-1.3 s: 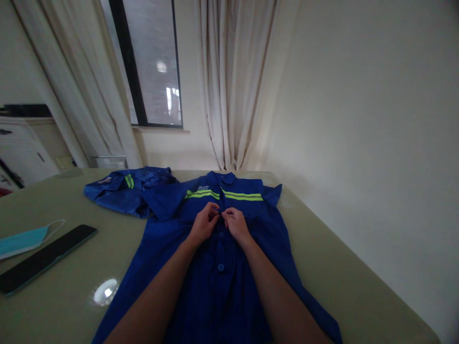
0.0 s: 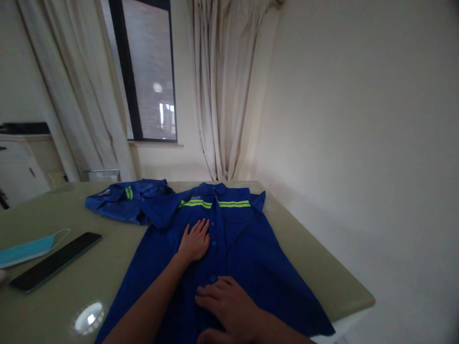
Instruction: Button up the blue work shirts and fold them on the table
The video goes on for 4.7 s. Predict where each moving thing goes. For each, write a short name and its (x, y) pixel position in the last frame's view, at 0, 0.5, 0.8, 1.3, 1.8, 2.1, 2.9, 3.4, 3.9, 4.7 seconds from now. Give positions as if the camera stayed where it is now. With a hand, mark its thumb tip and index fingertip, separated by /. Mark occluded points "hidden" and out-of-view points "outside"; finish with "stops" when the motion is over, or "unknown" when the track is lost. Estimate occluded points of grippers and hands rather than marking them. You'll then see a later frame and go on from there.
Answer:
blue work shirt with wide reflective stripes: (214, 250) (216, 260) (217, 258) (217, 260) (218, 260) (218, 260) (217, 259) (217, 259) (215, 270) (216, 269)
left hand: (207, 234)/(210, 222) (204, 242)/(209, 240) (212, 221)/(211, 224) (215, 222)/(216, 221) (214, 221)/(218, 222) (214, 220)/(218, 219) (214, 220)/(218, 217) (215, 218)/(217, 216) (210, 237)/(214, 227) (210, 217)/(211, 218)
right hand: (197, 339)/(194, 301) (217, 224)/(216, 222) (225, 221)/(222, 218) (221, 220)/(219, 220) (219, 223)/(217, 221) (218, 223)/(217, 221) (220, 221)/(219, 222) (222, 219)/(219, 218) (213, 217)/(217, 216) (215, 216)/(213, 215)

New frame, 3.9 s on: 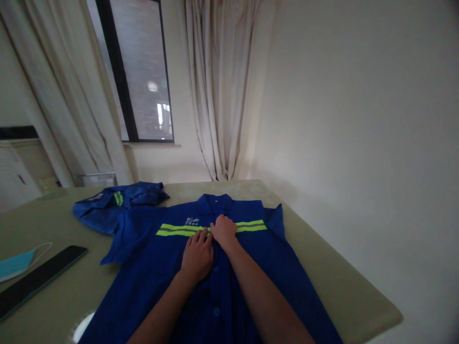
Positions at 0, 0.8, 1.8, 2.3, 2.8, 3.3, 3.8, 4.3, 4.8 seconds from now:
left hand: (210, 245)/(214, 233) (209, 222)/(210, 222) (210, 219)/(214, 220) (210, 217)/(213, 217) stops
right hand: (212, 222)/(217, 221) (215, 221)/(212, 219) (215, 221)/(212, 221) (214, 219)/(212, 220) (214, 220)/(212, 222) (215, 219)/(214, 220) (214, 218)/(213, 220) (216, 216)/(215, 219) (220, 216)/(219, 217)

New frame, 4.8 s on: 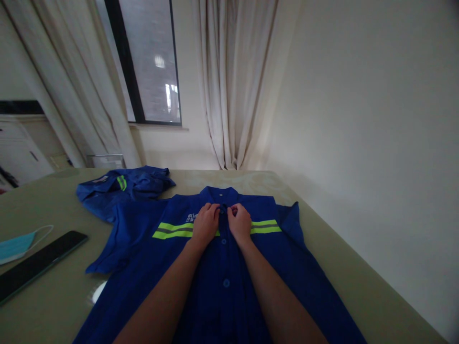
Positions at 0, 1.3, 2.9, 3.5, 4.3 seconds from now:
blue work shirt with wide reflective stripes: (226, 281) (223, 288) (220, 261) (224, 267) (230, 266)
left hand: (219, 211)/(221, 209) (225, 253)/(233, 252) (150, 231)/(129, 237) (141, 220)/(136, 217) (196, 244)/(192, 226)
right hand: (230, 210)/(229, 211) (206, 262)/(203, 245) (222, 234)/(224, 219) (223, 234)/(224, 221) (276, 211)/(290, 205)

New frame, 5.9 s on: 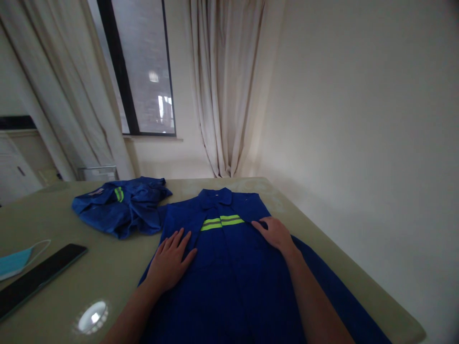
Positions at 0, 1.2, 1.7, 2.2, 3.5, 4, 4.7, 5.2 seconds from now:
blue work shirt with wide reflective stripes: (229, 271) (229, 285) (231, 278) (233, 270) (225, 235) (257, 236) (238, 238) (239, 237)
left hand: (194, 249)/(190, 232) (147, 317)/(156, 293) unknown
right hand: (257, 220)/(259, 221) outside/(363, 332) unknown

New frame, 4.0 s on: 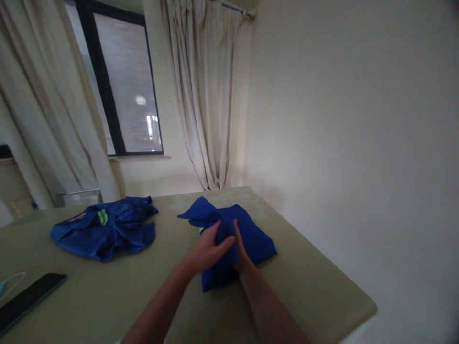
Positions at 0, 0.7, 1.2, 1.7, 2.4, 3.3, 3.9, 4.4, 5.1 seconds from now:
blue work shirt with wide reflective stripes: (233, 241) (220, 247) (222, 246) (216, 251) (213, 258) (231, 244) (246, 205) stops
blue work shirt with narrow reflective stripes: (107, 227) (107, 227) (107, 227) (107, 227) (107, 227) (107, 227) (127, 240) (193, 294) (215, 278)
left hand: (229, 245)/(225, 228) (182, 275)/(196, 251) (179, 273)/(198, 248) (197, 270)/(217, 255) unknown
right hand: (222, 229)/(214, 222) (223, 229)/(224, 223) (240, 228)/(243, 215) (235, 230)/(237, 223) (241, 234)/(249, 215) (200, 284)/(203, 250) (232, 220)/(229, 212) (219, 253)/(219, 239) (249, 232)/(249, 231)

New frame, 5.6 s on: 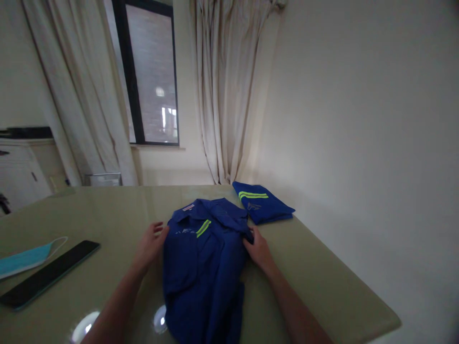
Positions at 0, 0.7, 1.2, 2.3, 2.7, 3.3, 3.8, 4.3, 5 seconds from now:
blue work shirt with narrow reflective stripes: (206, 260) (188, 246) (187, 240) (207, 267) (208, 265) (211, 254) (207, 249) (207, 248) (204, 242)
left hand: (169, 226)/(164, 222) (212, 261)/(212, 238) (177, 226)/(174, 221) unknown
right hand: (244, 236)/(245, 229) (235, 233)/(227, 224) (225, 256)/(225, 241) (281, 253)/(271, 271) (245, 239)/(245, 222) (239, 210)/(238, 206) (207, 232)/(211, 224) (210, 225)/(208, 222) (188, 288)/(199, 273)

